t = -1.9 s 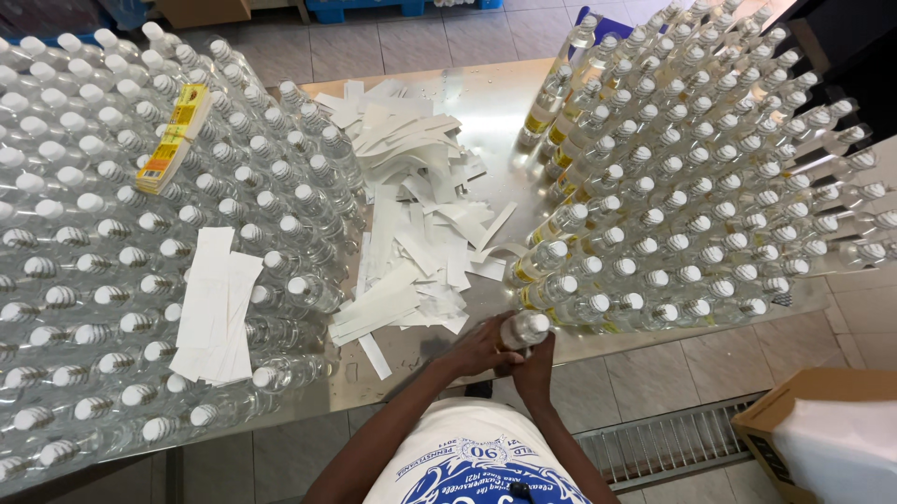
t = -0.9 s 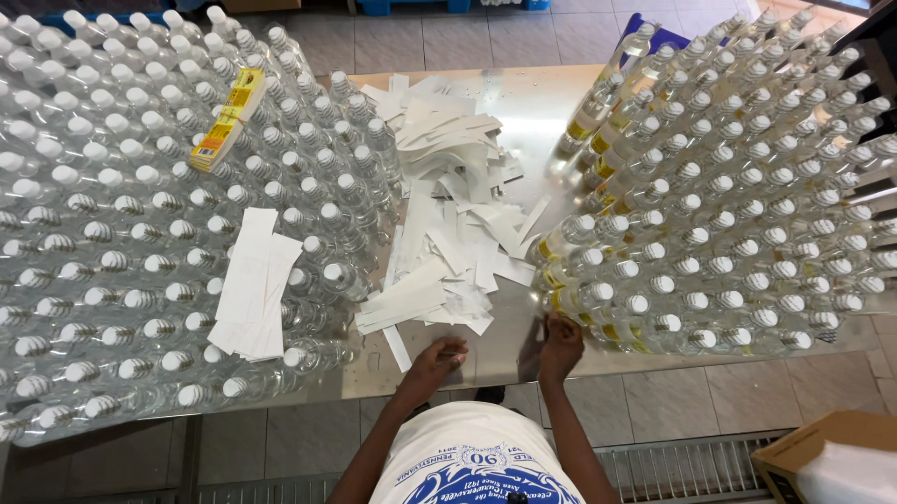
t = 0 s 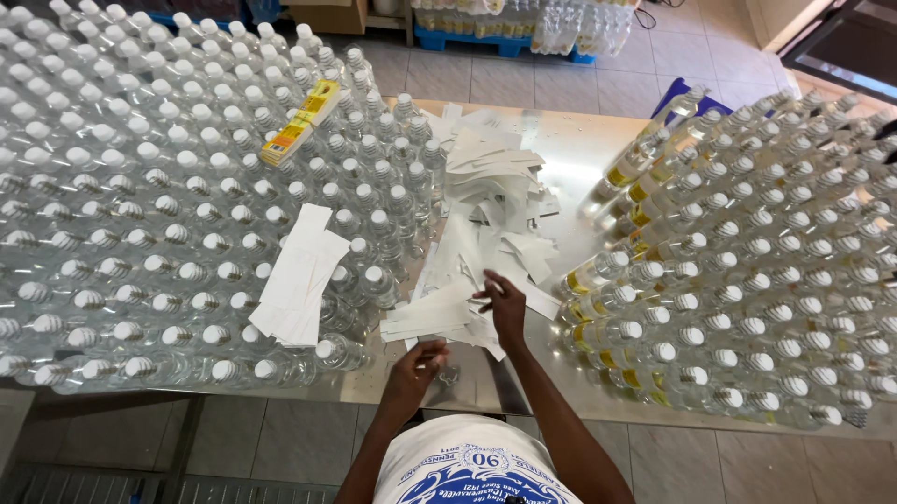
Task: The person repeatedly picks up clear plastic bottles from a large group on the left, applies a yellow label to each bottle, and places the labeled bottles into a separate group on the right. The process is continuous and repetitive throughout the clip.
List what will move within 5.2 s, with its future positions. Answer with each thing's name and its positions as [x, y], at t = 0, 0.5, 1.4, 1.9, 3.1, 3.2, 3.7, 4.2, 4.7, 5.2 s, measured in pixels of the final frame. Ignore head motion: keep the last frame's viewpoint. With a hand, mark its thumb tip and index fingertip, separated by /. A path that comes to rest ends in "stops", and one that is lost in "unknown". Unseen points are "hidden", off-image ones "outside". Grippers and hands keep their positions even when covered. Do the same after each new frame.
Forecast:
clear plastic bottle with white cap: [381, 286] [384, 289] [489, 271] [496, 273] [534, 282] stops
yellow label with white back: hidden hidden hidden [303, 255] [506, 327] [510, 328] [513, 345] [528, 307] [518, 326] [509, 327]
left hand: [442, 359]/[445, 345] [289, 313]/[256, 301] [302, 297]/[278, 278] [297, 294]/[276, 270] [492, 323]/[471, 296] [495, 321]/[475, 295] [499, 320]/[488, 301] [492, 338]/[478, 314] [504, 323]/[499, 311] [505, 325]/[493, 314]
right hand: [486, 283]/[485, 270] [382, 313]/[399, 272] [474, 286]/[505, 282] [479, 290]/[511, 282] [489, 340]/[502, 303] [493, 342]/[511, 302] [521, 329]/[519, 304] [584, 306]/[581, 302] [505, 337]/[514, 306] [509, 334]/[511, 313]

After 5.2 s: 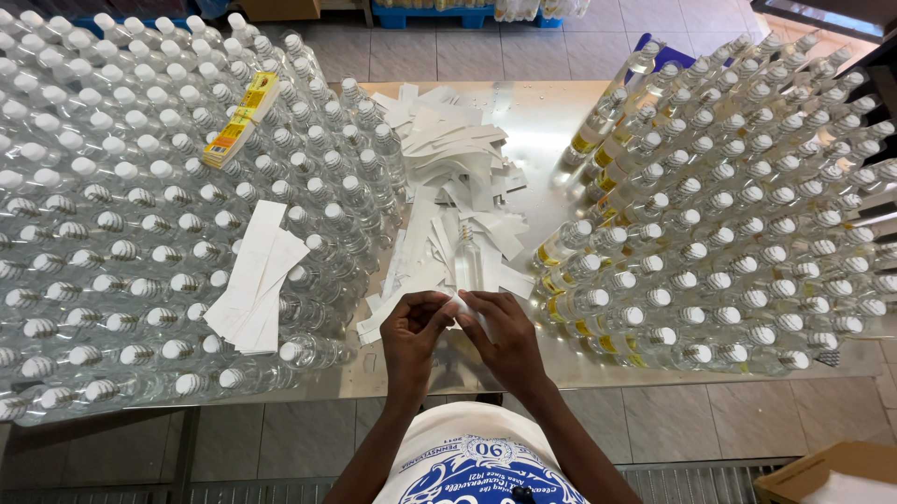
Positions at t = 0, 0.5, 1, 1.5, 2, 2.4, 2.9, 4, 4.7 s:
yellow label with white back: [460, 308] [469, 306] [477, 308] [478, 311] [481, 308] [477, 299] [477, 307] [522, 292] [452, 271]
white backing paper strip: hidden hidden hidden hidden hidden hidden [468, 310] [390, 304] [390, 304]
left hand: [455, 306]/[444, 296] [470, 303]/[456, 295] [475, 309]/[471, 302] [484, 315]/[488, 305] [451, 300]/[449, 281] [460, 300]/[450, 277] [480, 321]/[475, 284] [392, 313]/[344, 316] [440, 277]/[442, 281]
right hand: [460, 315]/[461, 293] [477, 313]/[475, 299] [484, 310]/[476, 303] [487, 313]/[484, 312] [512, 304]/[502, 318] [501, 297]/[495, 296] [493, 301]/[487, 298] [536, 286]/[532, 284] [475, 326]/[467, 334]

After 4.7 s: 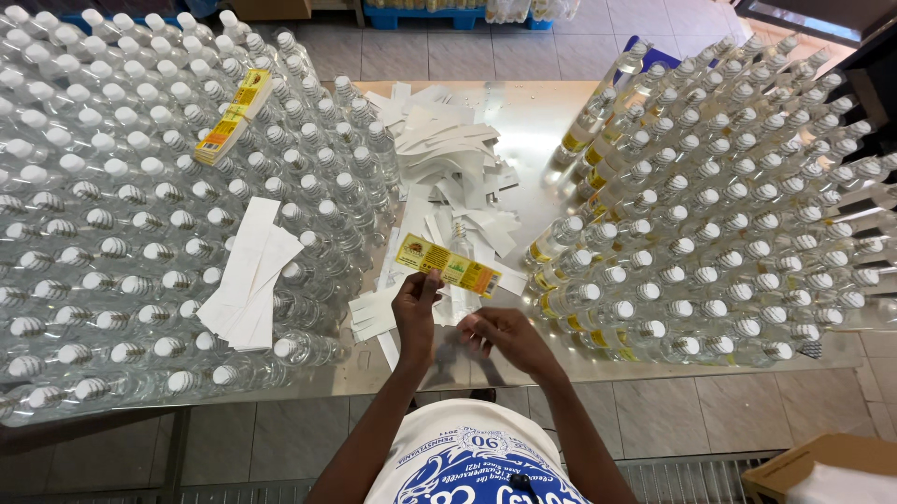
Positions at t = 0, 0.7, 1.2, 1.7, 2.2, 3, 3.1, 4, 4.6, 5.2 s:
clear plastic bottle with white cap: [461, 266] [461, 266] [461, 266] [461, 266] [461, 266] [471, 252] [472, 246] [456, 252] [431, 275] [492, 292]
yellow label with white back: [447, 266] [464, 289] [467, 289] [467, 290] [467, 290] [468, 283] [468, 277] [485, 278] [461, 283] [492, 310]
left hand: [435, 272]/[437, 276] [456, 297]/[448, 304] [455, 299]/[447, 302] [453, 300]/[445, 303] [455, 301]/[448, 305] [461, 291]/[455, 293] [460, 286]/[455, 287] [491, 307]/[460, 263] [492, 312]/[460, 260] [512, 330]/[485, 286]
right hand: [470, 320]/[462, 328] [476, 295]/[482, 302] [478, 296]/[483, 304] [478, 298]/[483, 305] [477, 299]/[480, 308] [461, 297]/[486, 294] [467, 294]/[484, 284] [468, 308]/[513, 260] [451, 314]/[475, 276] [483, 320]/[501, 292]

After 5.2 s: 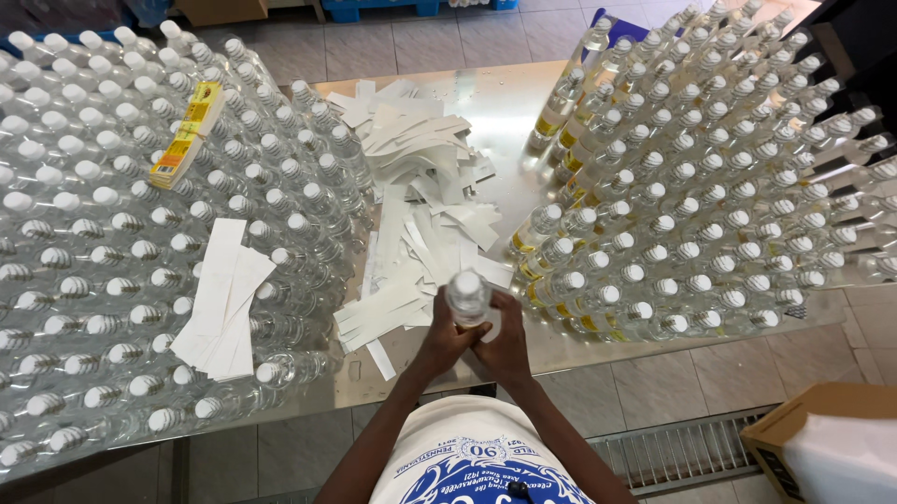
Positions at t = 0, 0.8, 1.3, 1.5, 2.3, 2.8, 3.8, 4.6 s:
clear plastic bottle with white cap: [468, 300] [556, 314] [547, 273] [553, 254] [553, 254] hidden hidden hidden
stack of white-backed labels: [223, 301] [223, 301] [223, 301] [223, 301] [223, 301] [223, 301] [231, 277] [62, 297]
yellow label with white back: [469, 319] [539, 316] [535, 280] [541, 261] [541, 261] hidden hidden hidden
left hand: [498, 328]/[468, 284] [491, 344]/[486, 319] [440, 346]/[437, 325] [430, 347]/[428, 328] [418, 346]/[422, 334] [399, 349]/[401, 337] [260, 304]/[196, 271] [84, 330]/[19, 317]
right hand: [468, 321]/[484, 291] [535, 326]/[570, 322] [510, 294]/[518, 282] [507, 276]/[512, 264] [474, 217]/[499, 181] [491, 195]/[506, 177] [291, 404]/[278, 347] [280, 394]/[279, 351]

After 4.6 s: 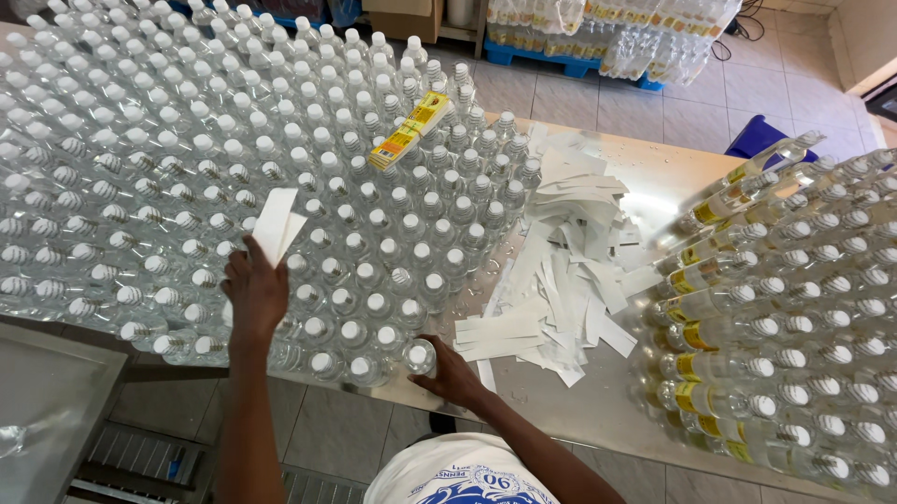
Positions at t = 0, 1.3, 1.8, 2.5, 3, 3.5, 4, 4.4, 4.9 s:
clear plastic bottle with white cap: [421, 358] [604, 305] [617, 301] stops
stack of white-backed labels: [275, 231] [272, 253] [267, 281] stops
yellow label with white back: hidden [273, 244] [460, 263] [618, 364] [644, 323] [606, 333] [598, 378] [591, 382] [626, 345]
left hand: [284, 264]/[245, 237] [269, 275]/[247, 255] [444, 310]/[430, 301] [603, 362]/[591, 344] [607, 364]/[585, 330] [587, 335]/[585, 326] [586, 329]/[590, 322] [600, 343]/[588, 315] [618, 378]/[609, 336]
right hand: [410, 379]/[416, 339] [573, 308]/[613, 295] [580, 373]/[590, 355] [617, 385]/[629, 349] [665, 327]/[668, 310] [595, 346]/[616, 317] [606, 342]/[601, 321] [623, 336]/[619, 314] [671, 336]/[680, 322]

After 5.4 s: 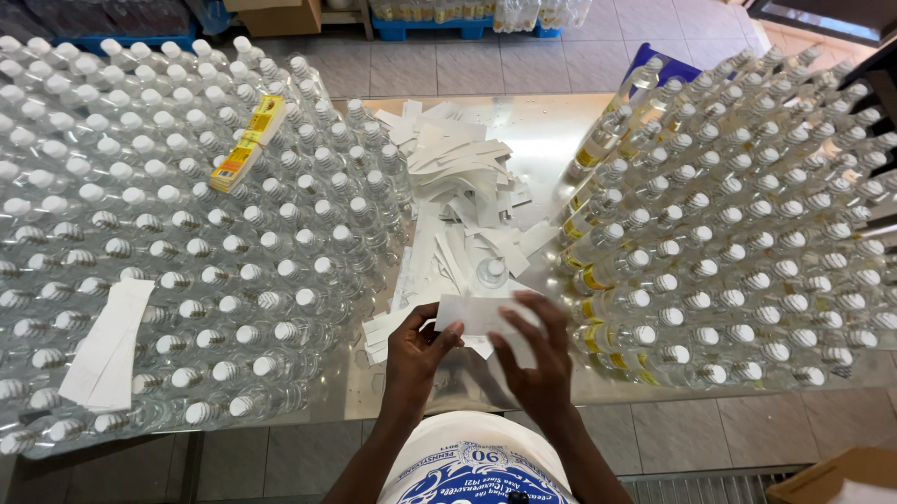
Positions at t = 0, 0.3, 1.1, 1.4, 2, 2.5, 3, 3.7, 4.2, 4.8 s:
yellow label with white back: [484, 315] [469, 318] [480, 321] [480, 327] [487, 317] [459, 317] [478, 329] [480, 322] [491, 304] [457, 333]
white backing paper strip: hidden hidden hidden hidden hidden hidden hidden [465, 324] [429, 311] [391, 296]
left hand: [460, 326]/[455, 310] [463, 322]/[461, 308] [479, 329]/[480, 321] [472, 330]/[476, 322] [482, 333]/[487, 320] [421, 293]/[419, 278] [453, 301]/[440, 281] [462, 310]/[491, 307] [371, 307]/[375, 310] [447, 329]/[459, 332]
right hand: [493, 333]/[503, 314] [473, 333]/[474, 299] [491, 325]/[491, 327] [496, 327]/[491, 324] [495, 328]/[488, 326] [492, 351]/[486, 354] [494, 310]/[489, 309] [477, 328]/[470, 322] [529, 309]/[524, 301] [470, 365]/[457, 360]

